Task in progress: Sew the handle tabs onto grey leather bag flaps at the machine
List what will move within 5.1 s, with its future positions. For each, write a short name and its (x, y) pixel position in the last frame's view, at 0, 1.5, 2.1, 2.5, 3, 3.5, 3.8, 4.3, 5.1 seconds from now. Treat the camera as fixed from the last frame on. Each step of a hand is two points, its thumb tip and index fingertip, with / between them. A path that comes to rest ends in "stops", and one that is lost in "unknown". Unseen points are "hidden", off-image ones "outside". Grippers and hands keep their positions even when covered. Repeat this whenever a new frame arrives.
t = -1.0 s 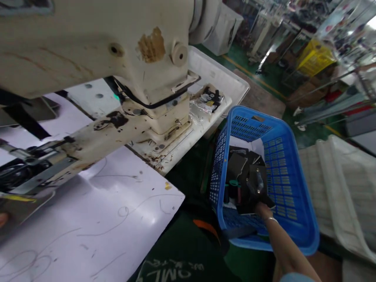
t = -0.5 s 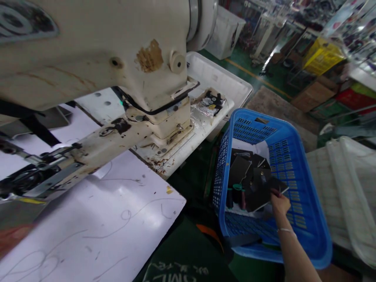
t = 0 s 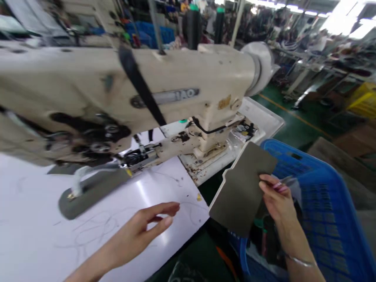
grey leather flap with wrapped handle: (242, 189) (80, 178) (77, 163) (60, 162) (64, 157) (62, 156) (61, 157) (54, 155) (30, 168)
pink thread snips: (280, 187) (143, 180) (140, 175) (139, 175) (136, 174) (135, 174) (135, 173) (134, 174) (131, 177)
left hand: (173, 219)/(181, 204) (86, 179)/(90, 174) (87, 165)/(84, 161) (75, 166)/(73, 160) (80, 159)/(76, 154) (82, 155)/(80, 148) (81, 156)/(81, 151) (74, 157)/(71, 156) (58, 171)/(50, 167)
right hand: (260, 184)/(262, 178) (118, 186)/(124, 200) (116, 179)/(119, 185) (114, 179)/(118, 189) (112, 175)/(114, 188) (110, 175)/(112, 186) (111, 175)/(111, 186) (113, 172)/(114, 183) (114, 172)/(119, 185)

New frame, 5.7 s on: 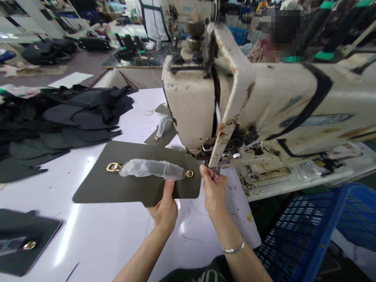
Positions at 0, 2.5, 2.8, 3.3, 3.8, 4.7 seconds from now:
grey leather flap with wrapped handle: (141, 174) (168, 185) (168, 185) (181, 179) stops
grey leather flap with wrapped handle: hidden (128, 148) (150, 121) (142, 117) stops
pink thread snips: (214, 172) (183, 162) (192, 166) (208, 172) (220, 171) (222, 172)
left hand: (171, 176)/(158, 170) (124, 145)/(123, 158) (137, 111)/(133, 107) (211, 206)/(214, 213) (198, 188)/(204, 201) unknown
right hand: (202, 166)/(206, 182) (186, 153)/(177, 159) (175, 176)/(169, 185) (204, 170)/(204, 173) (208, 169)/(219, 182) (204, 175)/(207, 179)

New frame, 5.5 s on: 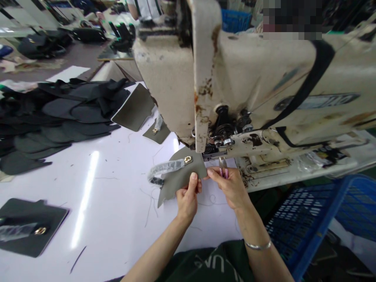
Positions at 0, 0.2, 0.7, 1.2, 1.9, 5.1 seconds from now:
grey leather flap with wrapped handle: (180, 174) (181, 174) (181, 174) (180, 174) (163, 175) (157, 162)
pink thread snips: (224, 168) (222, 170) (221, 173) (221, 176) (221, 174) (204, 163)
left hand: (196, 173)/(200, 187) (195, 173)/(199, 188) (196, 174)/(200, 189) (195, 188)/(200, 211) (198, 156)/(190, 157) unknown
right hand: (208, 171)/(204, 177) (208, 172)/(203, 177) (205, 178)/(201, 178) (205, 172)/(205, 183) (203, 173)/(204, 183) (195, 153)/(191, 166)

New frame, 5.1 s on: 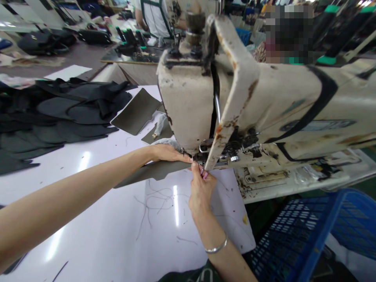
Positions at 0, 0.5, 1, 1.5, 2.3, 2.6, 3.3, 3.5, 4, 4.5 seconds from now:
grey leather flap with wrapped handle: (156, 169) (157, 179) (170, 200) (201, 205) (203, 202) (198, 200) (196, 201) (196, 201) (197, 196) (197, 196)
pink thread snips: (204, 172) (203, 171) (207, 173) (214, 174) (217, 175) (219, 175) (222, 182) stops
right hand: (196, 162)/(191, 175) (196, 163)/(193, 178) (198, 165)/(198, 180) (201, 169)/(212, 183) (200, 176)/(202, 186) (200, 176)/(198, 183) (200, 186)/(199, 184) (205, 183)/(206, 194) (204, 186)/(202, 185) (206, 181)/(203, 188)

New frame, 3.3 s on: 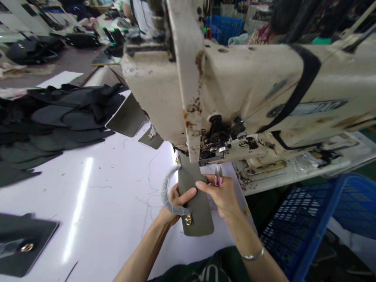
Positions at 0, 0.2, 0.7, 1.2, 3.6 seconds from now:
grey leather flap with wrapped handle: (194, 196) (195, 196) (195, 191) (195, 191) (194, 175)
left hand: (197, 189)/(198, 182) (199, 189)/(199, 182) (199, 181)/(196, 171) (200, 181)/(193, 171) (193, 157)/(193, 156)
right hand: (197, 181)/(196, 180) (201, 178)/(203, 189) (202, 181)/(200, 180) (203, 177)/(201, 183) (200, 158)/(202, 165)

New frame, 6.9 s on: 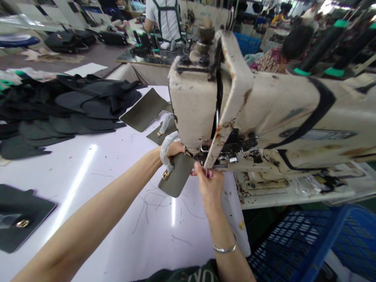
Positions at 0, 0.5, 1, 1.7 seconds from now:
grey leather flap with wrapped handle: (177, 170) (185, 174) (187, 171) (188, 168)

